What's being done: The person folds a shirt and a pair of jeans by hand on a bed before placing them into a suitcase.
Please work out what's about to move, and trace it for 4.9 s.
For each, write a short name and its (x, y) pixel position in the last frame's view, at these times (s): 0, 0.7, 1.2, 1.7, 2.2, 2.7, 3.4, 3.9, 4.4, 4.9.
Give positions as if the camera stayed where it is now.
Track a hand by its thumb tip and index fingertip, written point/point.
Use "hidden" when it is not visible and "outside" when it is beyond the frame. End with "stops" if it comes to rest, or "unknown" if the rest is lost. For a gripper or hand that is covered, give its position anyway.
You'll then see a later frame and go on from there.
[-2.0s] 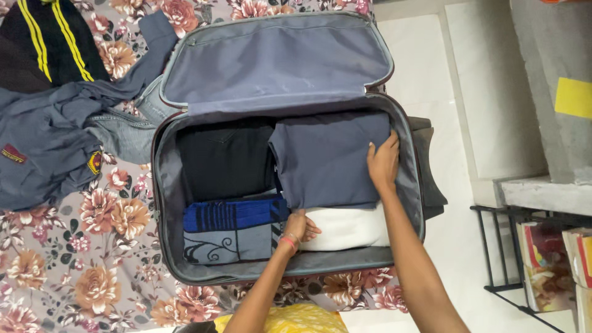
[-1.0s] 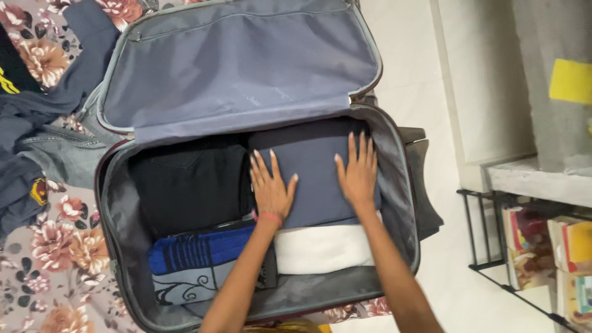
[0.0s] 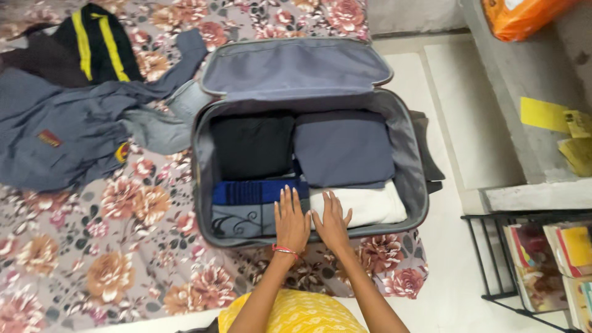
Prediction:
gray uniform shirt with badges: (60, 128) (60, 128) (60, 128) (60, 128) (60, 128) (60, 128) (60, 128) (60, 128) (43, 130) (79, 191)
left hand: (309, 211)/(291, 190) (232, 257)/(222, 235) (181, 300)/(171, 277) (148, 300)/(139, 279) (132, 291)/(117, 271) (54, 259)/(45, 239) (44, 229)/(44, 214) (67, 196)/(67, 182) (49, 183)/(45, 186) (93, 249)/(91, 253)
right hand: (312, 212)/(326, 193) (239, 259)/(234, 236) (189, 298)/(180, 276) (157, 303)/(145, 282) (156, 288)/(133, 270) (88, 276)/(73, 254) (52, 260)/(49, 238) (62, 244)/(66, 225) (57, 243)/(57, 226) (113, 222)/(128, 220)

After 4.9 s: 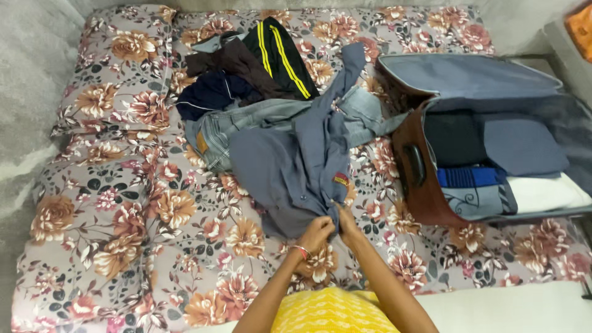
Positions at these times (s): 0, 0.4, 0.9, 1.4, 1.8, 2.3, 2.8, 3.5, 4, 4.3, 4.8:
gray uniform shirt with badges: (296, 176) (308, 187) (309, 184) (321, 182) (328, 189) (333, 191) (309, 191) (300, 198) (297, 198) (297, 185) (375, 155)
left hand: (332, 226)/(326, 231) (312, 227)/(307, 228) (347, 204)/(331, 191) (344, 199)/(345, 204) (347, 218)/(347, 224) (339, 220)/(339, 221) (326, 211)/(316, 196) (276, 205)/(267, 196) (310, 206)/(304, 191) (324, 197)/(315, 181) (388, 179)/(384, 169)
right hand: (334, 203)/(332, 203) (357, 214)/(356, 217) (348, 222)/(348, 223) (365, 210)/(363, 208) (357, 213)/(355, 207) (368, 196)/(374, 205) (322, 204)/(323, 197) (329, 197)/(330, 203) (325, 205)/(322, 193) (311, 228)/(329, 196) (420, 169)/(426, 165)

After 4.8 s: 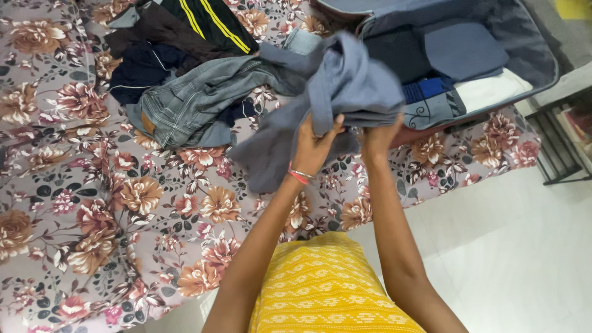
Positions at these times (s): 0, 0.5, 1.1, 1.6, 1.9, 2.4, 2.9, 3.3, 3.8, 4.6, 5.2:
gray uniform shirt with badges: (328, 100) (285, 126) (280, 141) (289, 135) (286, 136) (281, 135) (263, 149) (247, 159) (221, 178) (244, 168) (158, 84)
left hand: (341, 120)/(336, 111) (222, 144)/(202, 144) (254, 179)/(249, 182) (247, 169)/(242, 169) (236, 177)/(232, 173) (219, 172)/(219, 162) (196, 185)/(198, 178) (188, 191)/(191, 178) (142, 210)/(151, 190) (187, 191)/(198, 193) (57, 132)/(70, 123)
right hand: (374, 104)/(380, 99) (278, 177)/(285, 168) (271, 201)/(270, 178) (277, 196)/(276, 188) (289, 192)/(287, 178) (285, 176)/(281, 165) (245, 216)/(249, 204) (287, 146)/(278, 159) (294, 149)/(292, 150) (293, 145)/(287, 154) (221, 17)/(218, 23)

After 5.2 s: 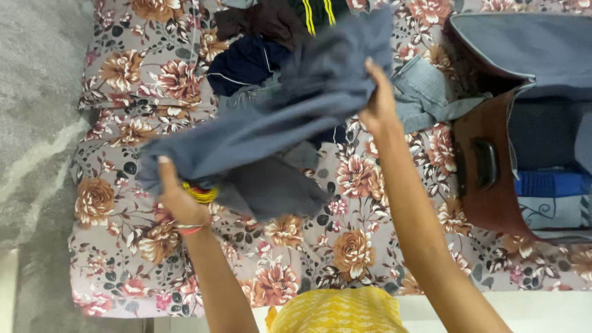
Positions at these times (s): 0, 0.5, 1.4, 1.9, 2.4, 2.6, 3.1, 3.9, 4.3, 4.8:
gray uniform shirt with badges: (276, 125) (296, 158) (306, 163) (311, 179) (336, 173) (325, 177) (324, 174) (340, 167) (342, 162) (335, 155)
left hand: (164, 163)/(174, 147) (211, 224)/(211, 222) (260, 227)/(273, 215) (243, 247)/(239, 240) (193, 228)/(203, 237) (250, 254)/(249, 241) (275, 274)/(265, 271) (336, 257)/(327, 246) (306, 259)/(302, 249) (256, 246)/(256, 239)
right hand: (371, 63)/(356, 60) (414, 162)/(400, 162) (442, 225)/(433, 219) (465, 208)/(456, 201) (550, 159)/(529, 144) (490, 194)/(480, 185) (429, 233)/(428, 237) (389, 234)/(392, 226) (342, 215)/(342, 198) (305, 174)/(311, 169)

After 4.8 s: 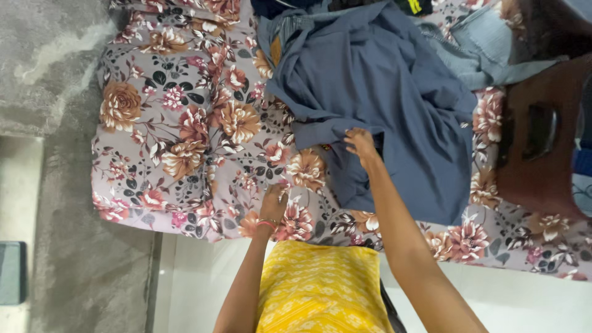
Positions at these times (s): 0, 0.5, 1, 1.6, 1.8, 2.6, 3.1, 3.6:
gray uniform shirt with badges: (381, 116) (366, 116) (360, 117) (347, 109) (340, 103) (331, 137) (321, 137) (329, 140)
left hand: (284, 195)/(285, 188) (244, 198)/(247, 196) (270, 181)/(255, 179) (279, 208)/(276, 210) (281, 174)/(270, 180) (251, 202)/(221, 202) (253, 218)/(235, 217) (268, 215)/(247, 200)
right hand: (346, 131)/(350, 127) (264, 218)/(258, 219) (296, 159)/(295, 158) (262, 91)/(258, 79) (263, 91)/(253, 81) (299, 162)/(299, 149) (405, 215)/(421, 232) (414, 222)/(423, 228)

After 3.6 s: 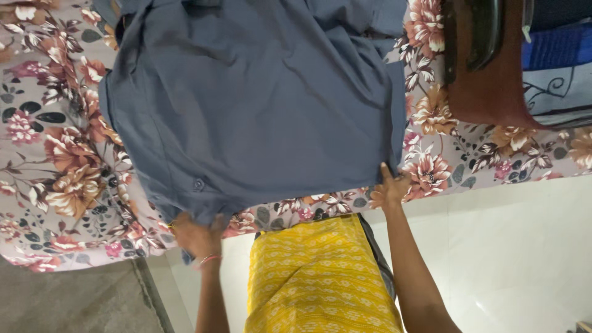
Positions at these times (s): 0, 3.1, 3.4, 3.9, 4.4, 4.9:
gray uniform shirt with badges: (259, 106) (240, 100) (236, 93) (238, 80) (246, 72) (258, 81)
left hand: (220, 217)/(188, 213) (310, 117)/(259, 101) (308, 111)/(253, 97) (305, 112)/(248, 91) (304, 113)/(246, 91) (311, 117)/(276, 94)

